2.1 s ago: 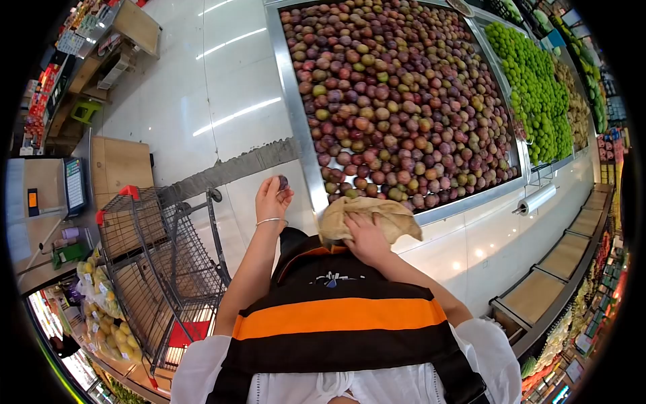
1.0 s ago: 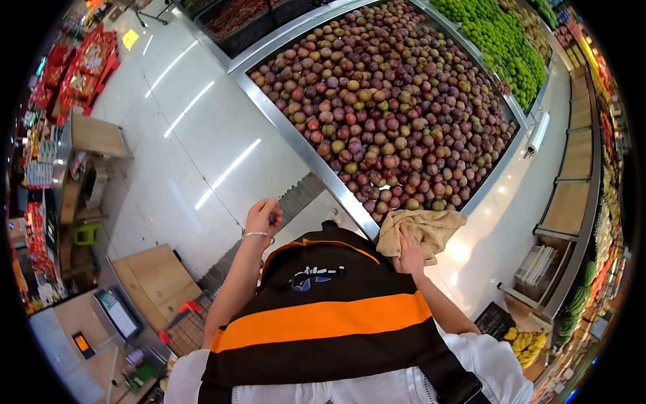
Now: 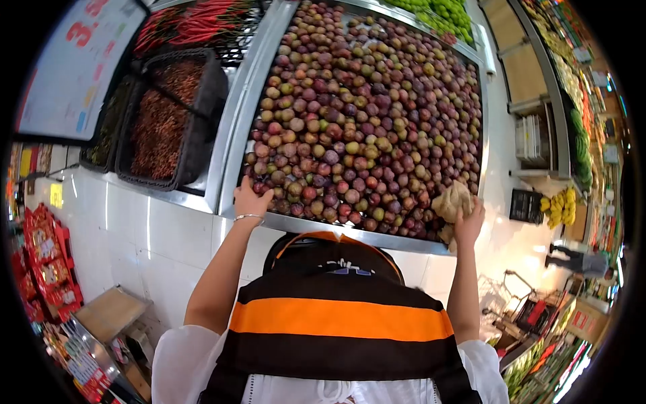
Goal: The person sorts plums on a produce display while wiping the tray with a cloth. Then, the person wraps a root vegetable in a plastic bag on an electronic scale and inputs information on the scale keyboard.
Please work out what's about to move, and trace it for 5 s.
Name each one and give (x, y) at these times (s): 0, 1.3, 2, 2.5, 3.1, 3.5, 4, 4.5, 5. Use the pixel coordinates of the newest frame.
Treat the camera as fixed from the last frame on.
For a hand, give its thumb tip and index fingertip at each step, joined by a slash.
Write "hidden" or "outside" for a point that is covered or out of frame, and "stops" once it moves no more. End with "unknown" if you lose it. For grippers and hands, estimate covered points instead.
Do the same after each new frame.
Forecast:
left hand: (272, 193)/(247, 178) (329, 175)/(322, 132) (358, 133)/(355, 91) (378, 81)/(363, 58) (293, 124)/(284, 128) (271, 198)/(244, 175) (275, 168)/(275, 177) (300, 159)/(303, 164) (305, 151)/(309, 156)
right hand: (460, 207)/(471, 202) (389, 183)/(418, 159) (382, 165)/(405, 127) (379, 128)/(397, 92) (416, 144)/(431, 131) (393, 235)/(419, 225) (375, 221)/(405, 199) (374, 196)/(397, 168) (363, 162)/(387, 138)

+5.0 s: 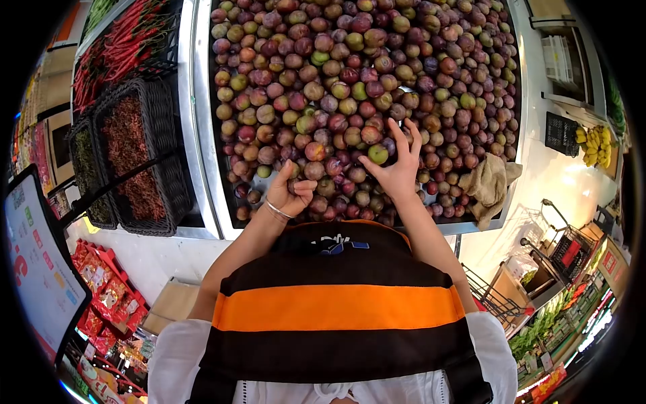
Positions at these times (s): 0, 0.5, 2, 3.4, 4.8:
handful of plums: hidden hidden hidden (372, 110) (333, 195)
left hand: (286, 160)/(291, 166) (293, 152)/(296, 157) (308, 209)/(286, 176) (332, 83)/(336, 74) (292, 203)/(279, 183)
right hand: (363, 157)/(391, 121) (362, 129)/(394, 98) (401, 220)/(422, 204) (407, 122)/(373, 111) (393, 187)/(382, 178)

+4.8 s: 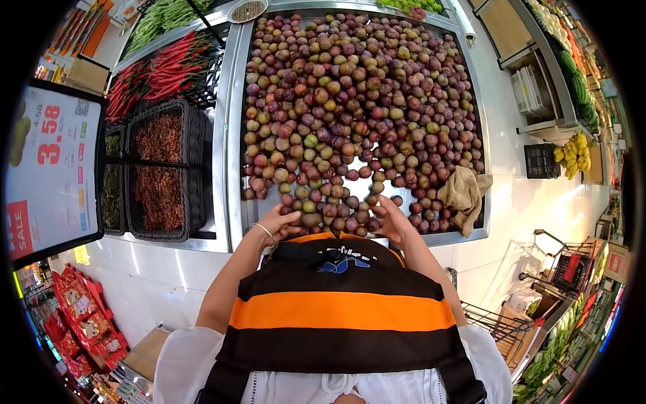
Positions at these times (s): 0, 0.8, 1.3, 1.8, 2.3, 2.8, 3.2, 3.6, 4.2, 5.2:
tan cloth: (464, 194) (464, 194) (458, 194) (479, 193) (364, 179) (305, 194) (325, 197) (328, 189) (336, 178) (315, 151)
dark purple plum: hidden hidden hidden hidden hidden (211, 254) (224, 227) (227, 199) (231, 192) (232, 194)
handful of plums: (333, 210) (341, 146) hidden hidden hidden hidden hidden hidden hidden hidden
left hand: (299, 215)/(287, 204) (309, 147)/(333, 154) (289, 115)/(284, 112) (281, 238)/(258, 223) (335, 218)/(320, 192) (216, 248)/(214, 241) (229, 225)/(221, 217) (234, 197)/(226, 187) (237, 192)/(229, 180) (238, 194)/(229, 181)
right hand: (381, 196)/(373, 197) (377, 125)/(356, 122) (467, 167)/(481, 153) (502, 187)/(494, 178) (368, 186)/(371, 154) (261, 237)/(251, 230) (293, 223)/(283, 202) (283, 209)/(268, 190) (270, 156)/(274, 147) (264, 115)/(270, 109)

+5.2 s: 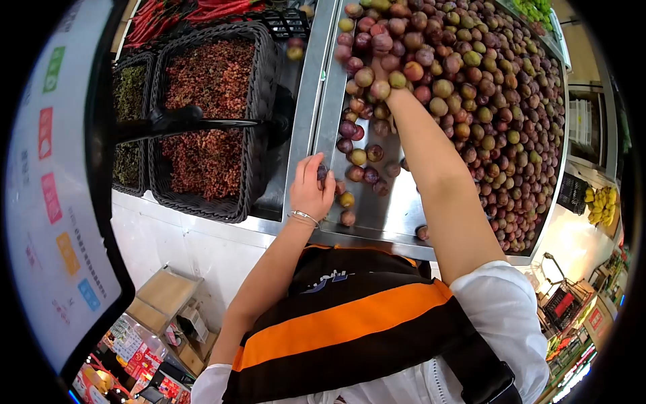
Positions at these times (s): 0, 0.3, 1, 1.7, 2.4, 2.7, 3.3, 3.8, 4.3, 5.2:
tan cloth: (420, 137) (415, 127) (439, 205) (399, 221) (388, 201) (393, 192) (401, 188) (446, 161) (492, 232) (491, 238)
dark purple plum: (322, 174) (322, 174) (276, 185) (278, 186) hidden hidden hidden hidden hidden hidden
left hand: (331, 175)/(322, 155) (331, 173)/(321, 155) (284, 184)/(273, 175) (283, 183)/(277, 176) (284, 182)/(278, 174) (284, 183)/(278, 177) (283, 182)/(279, 176) (288, 185)/(274, 174) (407, 231)/(434, 211) (464, 201)/(465, 191)
right hand: (371, 73)/(376, 67) (371, 92)/(377, 81) (424, 192)/(405, 171) (345, 235)/(333, 227) (338, 226)/(326, 212) (345, 213)/(342, 201) (380, 234)/(378, 230) (441, 197)/(440, 193) (488, 259)/(488, 247) (459, 253)/(455, 244)

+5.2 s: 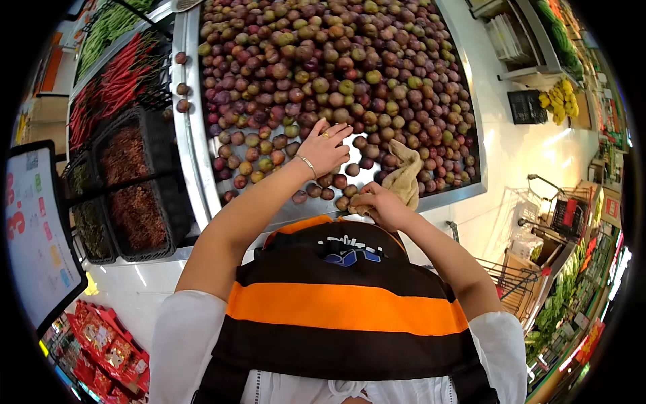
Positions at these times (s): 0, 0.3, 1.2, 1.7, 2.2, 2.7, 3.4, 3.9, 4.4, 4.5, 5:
tan cloth: (399, 182) (397, 175) (392, 170) (391, 172) (418, 135) (426, 156) (460, 193) (435, 195) (427, 197) (423, 196) (401, 194)
left hand: (346, 161)/(343, 152) (248, 140)/(244, 136) (171, 110)/(165, 108) (235, 153)/(232, 134) (263, 214)/(263, 190) (269, 220)/(268, 199) (341, 204)/(347, 200) (382, 184)/(388, 186) (375, 176)/(385, 167) (349, 191)/(356, 178) (293, 212)/(295, 202)
right hand: (370, 211)/(357, 205) (366, 195)/(356, 190) (348, 175)/(342, 157) (343, 169)/(338, 153) (414, 150)/(412, 129) (326, 217)/(322, 193) (491, 186)/(497, 170) (412, 221)/(406, 209) (383, 196)/(373, 179) (381, 187)/(374, 168) (360, 162)/(356, 148)

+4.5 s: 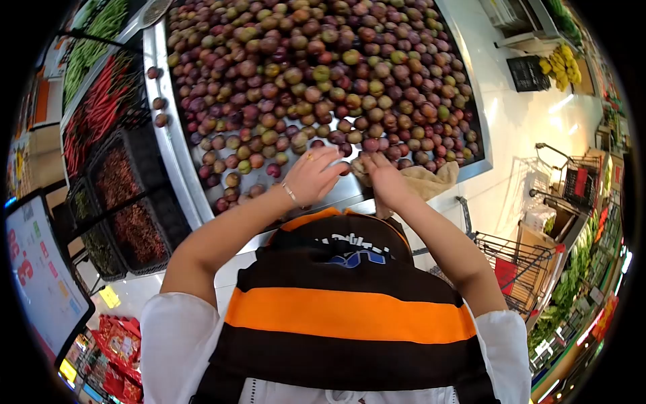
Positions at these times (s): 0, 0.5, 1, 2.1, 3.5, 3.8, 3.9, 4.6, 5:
tan cloth: (420, 182) (394, 182) (362, 156) (379, 144) (301, 141) (315, 145) (317, 144) (322, 154) (277, 156)
left hand: (337, 184)/(342, 169) (282, 212)/(283, 201) (251, 150)/(237, 135) (248, 141)/(242, 125) (273, 206)/(267, 187) (265, 215)/(263, 195) (264, 216)/(263, 196) (254, 143)/(245, 131) (281, 189)/(272, 186)
right hand: (374, 175)/(364, 155) (348, 150)/(341, 136) (308, 139)/(304, 123) (310, 141)/(318, 112) (243, 159)/(235, 154) (256, 177)/(258, 173) (258, 177)/(260, 173) (272, 170)/(272, 168) (236, 147)/(251, 136)

